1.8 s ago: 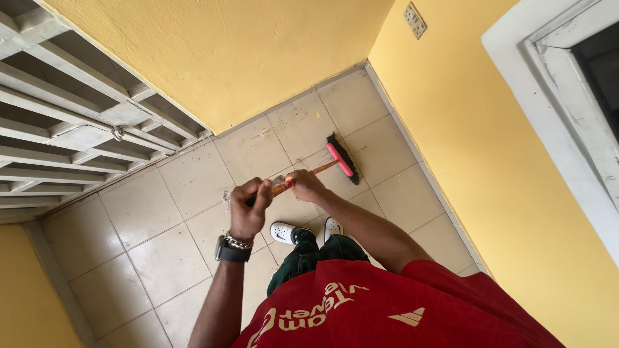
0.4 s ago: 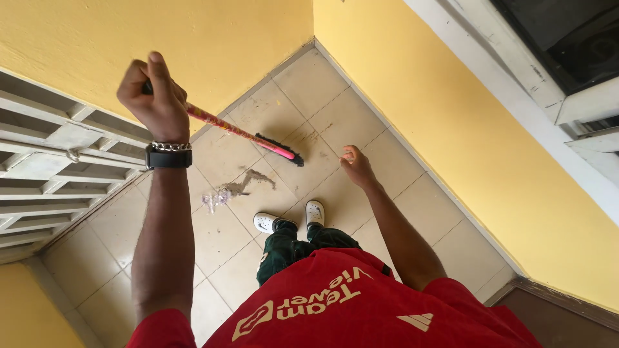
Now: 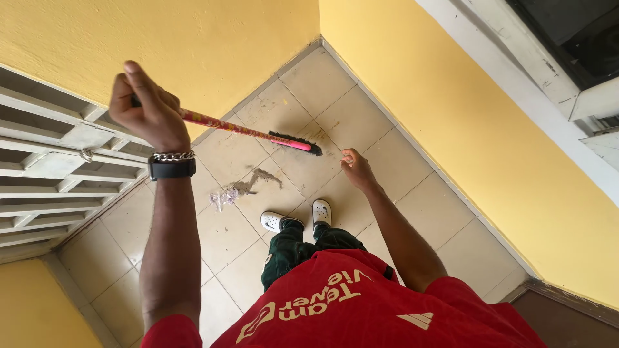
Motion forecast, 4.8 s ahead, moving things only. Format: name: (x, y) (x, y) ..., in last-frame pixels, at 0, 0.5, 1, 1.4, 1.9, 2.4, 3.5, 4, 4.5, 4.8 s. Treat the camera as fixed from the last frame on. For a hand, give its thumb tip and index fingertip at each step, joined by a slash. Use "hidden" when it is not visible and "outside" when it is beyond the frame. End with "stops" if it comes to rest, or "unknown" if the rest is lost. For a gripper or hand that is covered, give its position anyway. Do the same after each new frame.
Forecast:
pink broom with patterned handle: (247, 132) (261, 127) (288, 105) (330, 105) (348, 122) (349, 117) (368, 119) (309, 152) (233, 178) (225, 174)
left hand: (123, 69)/(148, 99) (183, 66)/(192, 100) (297, 70)/(290, 63) (319, 59)/(308, 5) (274, 70)/(250, 13) (256, 74)/(235, 25) (346, 122)/(349, 129) (248, 148)/(251, 167) (179, 186)/(186, 201) (181, 178)/(184, 171)
right hand: (341, 163)/(343, 153) (296, 153)/(293, 138) (283, 107)/(295, 113) (323, 59)/(324, 68) (348, 74)/(353, 91) (368, 62)/(367, 79) (341, 130)/(347, 130) (279, 162)/(281, 159) (219, 191)/(219, 188) (232, 175)/(232, 170)

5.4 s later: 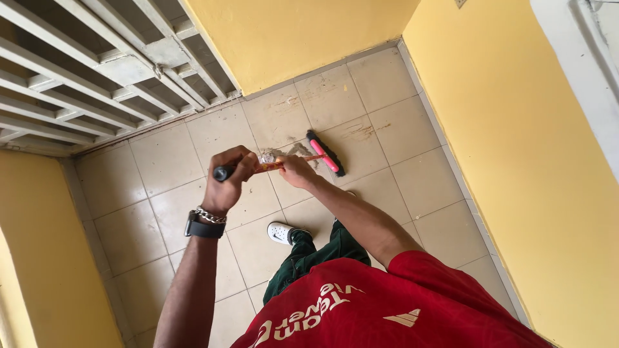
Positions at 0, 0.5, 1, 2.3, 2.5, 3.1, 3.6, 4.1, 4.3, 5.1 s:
pink broom with patterned handle: (295, 161) (194, 197) (260, 157) (247, 171) (296, 162) (269, 174) (240, 144) (365, 68) (387, 62) (376, 26)
left hand: (252, 158)/(256, 169) (152, 194)/(161, 207) (224, 152)/(227, 164) (215, 171)/(216, 183) (267, 159)/(263, 174) (241, 162)/(236, 176) (220, 137)/(218, 157) (347, 55)/(349, 66) (369, 40)/(371, 49) outside
right hand: (280, 168)/(279, 167) (202, 200)/(202, 199) (267, 158)/(266, 158) (248, 172)/(254, 178) (300, 162)/(302, 168) (266, 175)/(272, 182) (234, 154)/(242, 156) (352, 86)/(349, 88) (377, 82)/(374, 81) (363, 46)/(360, 48)

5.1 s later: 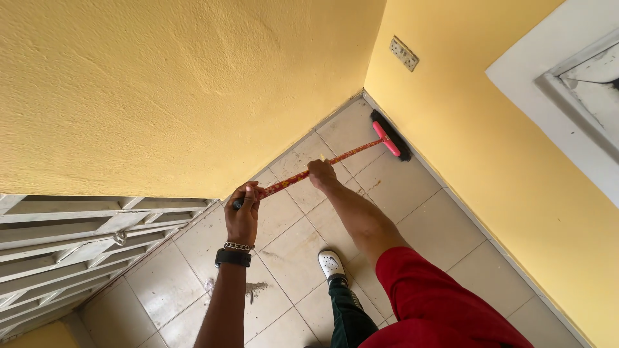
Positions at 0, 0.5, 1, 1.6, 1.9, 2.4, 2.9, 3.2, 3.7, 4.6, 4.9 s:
pink broom with patterned handle: (317, 169) (299, 193) (251, 267) outside outside outside outside outside outside outside outside
left hand: (248, 187)/(257, 184) (238, 244)/(247, 238) outside/(195, 340) outside outside outside outside outside outside outside outside
right hand: (314, 172)/(312, 173) (304, 199)/(295, 197) (258, 264)/(252, 266) outside outside outside outside outside outside outside outside

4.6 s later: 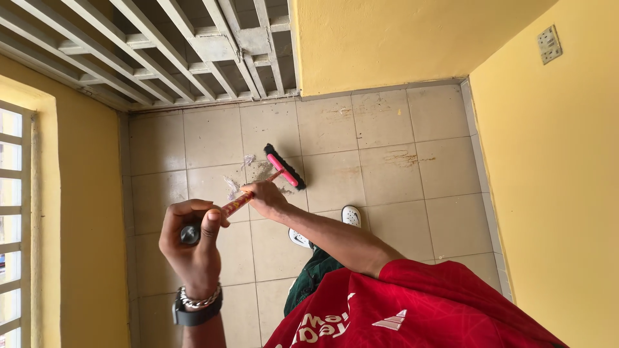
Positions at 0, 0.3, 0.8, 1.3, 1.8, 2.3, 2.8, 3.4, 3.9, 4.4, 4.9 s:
pink broom with patterned handle: (251, 194) (284, 164) (337, 157) (426, 110) (398, 122) (343, 131) (391, 95) (389, 73) (342, 119) (251, 185) (276, 181)
left hand: (224, 207)/(218, 203) (265, 155)/(261, 177) (381, 141)/(359, 154) (440, 116)/(420, 128) (405, 102)/(398, 121) (350, 119)/(349, 133) (419, 100)/(404, 106) (433, 75)/(441, 65) (368, 110)/(369, 87) (238, 197)/(245, 207) (284, 217)/(277, 192)
right hand: (246, 195)/(247, 197) (267, 168)/(276, 165) (324, 158)/(326, 154) (404, 121)/(403, 113) (374, 136)/(374, 140) (316, 148)/(313, 151) (369, 114)/(367, 103) (371, 101)/(372, 90) (330, 116)/(334, 121) (253, 195)/(263, 191) (274, 172)/(274, 178)

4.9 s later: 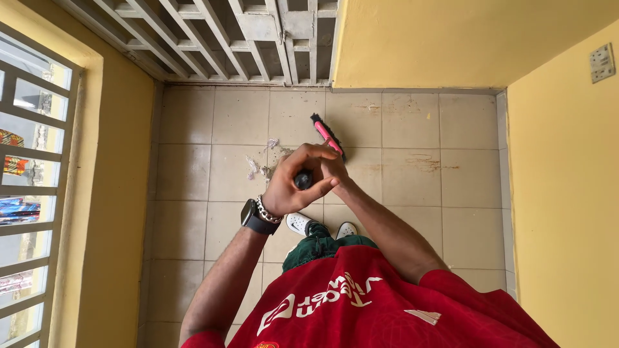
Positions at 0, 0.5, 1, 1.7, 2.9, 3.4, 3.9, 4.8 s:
pink broom with patterned handle: (318, 155) (403, 184) (359, 204) (242, 201) (210, 183) (223, 166) (220, 171) (254, 166)
left hand: (332, 182)/(329, 158) (418, 187)/(411, 194) (350, 209)/(346, 216) (225, 214)/(228, 220) (170, 184)/(177, 194) (223, 160)/(226, 170) (217, 166)/(222, 175) (252, 157)/(255, 164)
right hand: (311, 150)/(309, 155) (387, 183)/(393, 186) (352, 200)/(354, 198) (244, 198)/(250, 197) (221, 180)/(227, 184) (229, 162)/(238, 161) (228, 167)/(237, 165) (248, 159)/(249, 154)

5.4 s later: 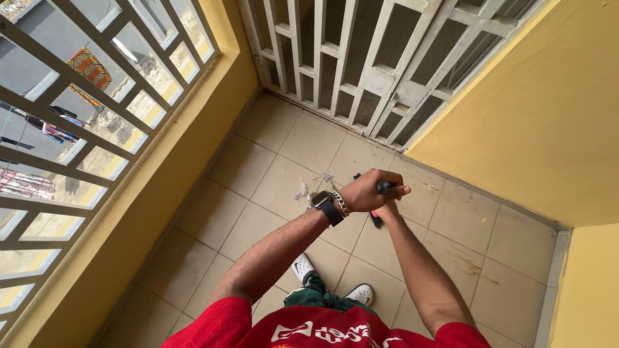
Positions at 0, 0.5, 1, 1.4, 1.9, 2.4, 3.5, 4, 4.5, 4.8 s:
pink broom with patterned handle: (379, 192) (338, 191) (340, 186) (384, 222) (297, 202) (314, 191) (396, 177) (329, 210) (365, 203) (411, 195)
left hand: (410, 191)/(400, 196) (369, 183)/(358, 190) (376, 191)/(364, 196) (391, 226)/(375, 228) (297, 197)/(284, 207) (341, 200)/(332, 194) (406, 168)/(395, 184) (344, 196)/(338, 210) (399, 199)/(386, 212) (430, 184)/(418, 197)
right hand: (364, 192)/(368, 191) (328, 188)/(330, 189) (349, 180)/(339, 187) (371, 221)/(378, 229) (290, 206)/(293, 214) (316, 181)/(305, 191) (378, 178)/(381, 182) (311, 212)/(313, 210) (342, 206)/(343, 201) (392, 191)/(393, 197)

